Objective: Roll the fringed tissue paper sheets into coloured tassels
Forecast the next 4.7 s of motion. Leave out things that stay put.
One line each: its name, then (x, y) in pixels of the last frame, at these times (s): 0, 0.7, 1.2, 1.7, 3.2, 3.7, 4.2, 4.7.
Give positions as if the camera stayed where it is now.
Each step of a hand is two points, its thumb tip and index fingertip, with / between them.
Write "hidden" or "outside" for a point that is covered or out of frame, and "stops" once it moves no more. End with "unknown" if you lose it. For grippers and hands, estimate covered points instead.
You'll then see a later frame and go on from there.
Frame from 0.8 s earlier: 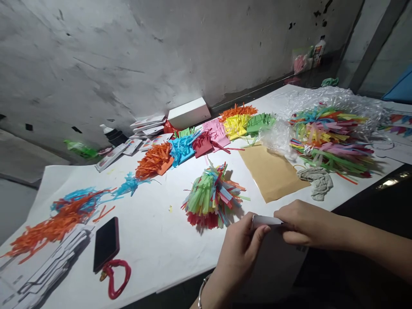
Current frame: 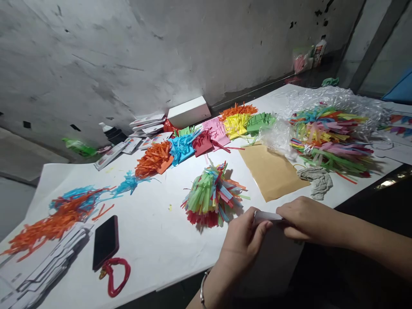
white printed tassel garland package: (273, 256) (277, 257) (277, 255) (275, 259) (258, 269) (258, 257) (258, 247) (258, 238)
brown sticker backing sheet: (272, 171) (272, 171) (272, 171) (272, 171) (272, 171) (272, 171) (274, 175) (265, 186)
crumpled grey rag: (317, 180) (317, 180) (317, 180) (317, 180) (317, 180) (317, 180) (317, 180) (324, 186)
left hand: (268, 221)/(262, 231) (271, 219)/(265, 229) (267, 220)/(260, 231) (266, 223)/(261, 239) (238, 248)/(236, 237) unknown
right hand: (288, 226)/(288, 228) (285, 226)/(292, 233) (279, 230)/(284, 234) (281, 232)/(298, 241) (269, 229)/(275, 239) (276, 219)/(261, 218) (288, 197)/(280, 201) (297, 202)/(288, 197)

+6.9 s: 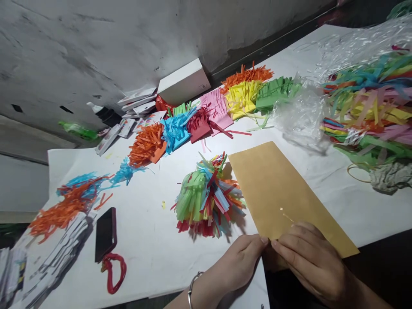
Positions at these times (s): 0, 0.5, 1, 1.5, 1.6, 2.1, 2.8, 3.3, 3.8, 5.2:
white printed tassel garland package: (254, 290) (252, 308) outside outside outside outside outside outside outside outside
brown sticker backing sheet: (285, 202) (282, 214) stops
small clear sticker: hidden hidden hidden outside outside outside outside outside (265, 291) hidden
left hand: (267, 235)/(267, 257) (254, 230)/(257, 248) outside (214, 305)/(219, 298) (215, 307)/(219, 304) (219, 297)/(222, 298) (220, 308)/outside outside outside outside/(89, 301)
right hand: (287, 250)/(273, 248) outside/(320, 248) outside/(307, 269) outside outside outside outside outside/(272, 304) (269, 296)/(263, 288) outside

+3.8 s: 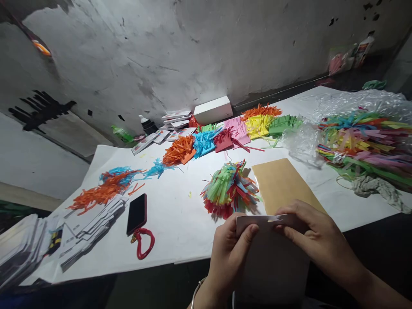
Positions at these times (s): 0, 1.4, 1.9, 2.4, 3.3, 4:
white printed tassel garland package: (274, 264) (229, 240) (189, 254) (179, 235) (174, 230) (188, 230)
multicoloured tissue tassel bunch: (228, 191) (228, 191) (228, 191) (228, 191) (223, 225) (251, 227)
left hand: (255, 223)/(253, 234) (165, 217)/(176, 213) unknown
right hand: (278, 223)/(275, 219) (330, 282)/(303, 262) (254, 261)/(235, 267) (218, 239)/(217, 248) (236, 235)/(217, 228) (238, 255)/(230, 255)

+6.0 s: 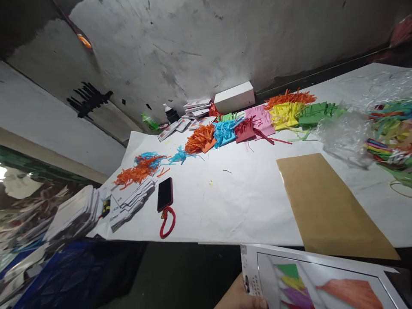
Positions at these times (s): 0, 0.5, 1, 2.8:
white printed tassel garland package: (319, 283) (315, 289) (263, 234) (263, 250)
left hand: outside/(276, 270) outside/(284, 272) (251, 262)/(256, 242) (261, 278)/(249, 264)

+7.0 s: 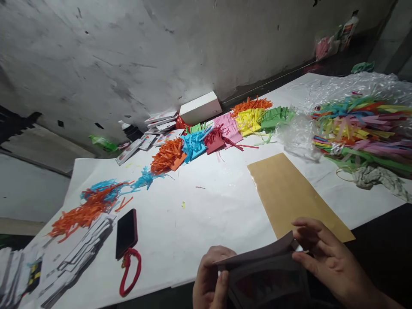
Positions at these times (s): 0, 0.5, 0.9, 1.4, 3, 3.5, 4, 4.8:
white printed tassel garland package: (264, 276) (274, 272) (273, 279) (269, 278) (259, 280) (260, 278) (278, 278) (289, 270)
left hand: (224, 268)/(227, 264) (237, 263)/(241, 249) (232, 274)/(237, 267) (239, 268)/(243, 260) (266, 301)/(250, 253) (273, 283)/(242, 237) (284, 266)/(289, 267) (288, 262)/(303, 262)
right hand: (294, 248)/(291, 225) (287, 240)/(283, 244) (289, 259)/(282, 255) (276, 254)/(267, 243) unknown

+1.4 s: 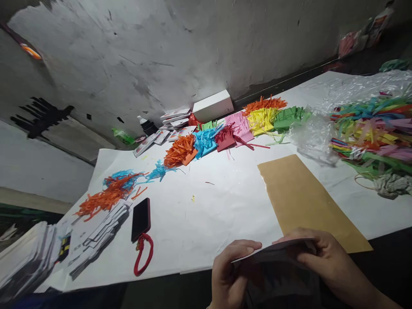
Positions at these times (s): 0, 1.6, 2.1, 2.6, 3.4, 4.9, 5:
white printed tassel garland package: (278, 275) (268, 275) (269, 273) (288, 276) (299, 270) (254, 224) (255, 222)
left hand: (248, 262)/(253, 254) (275, 296)/(260, 249) (282, 280)/(252, 232) (295, 265)/(299, 267) (298, 262)/(314, 264) (220, 185)/(221, 187) (221, 185)/(221, 187)

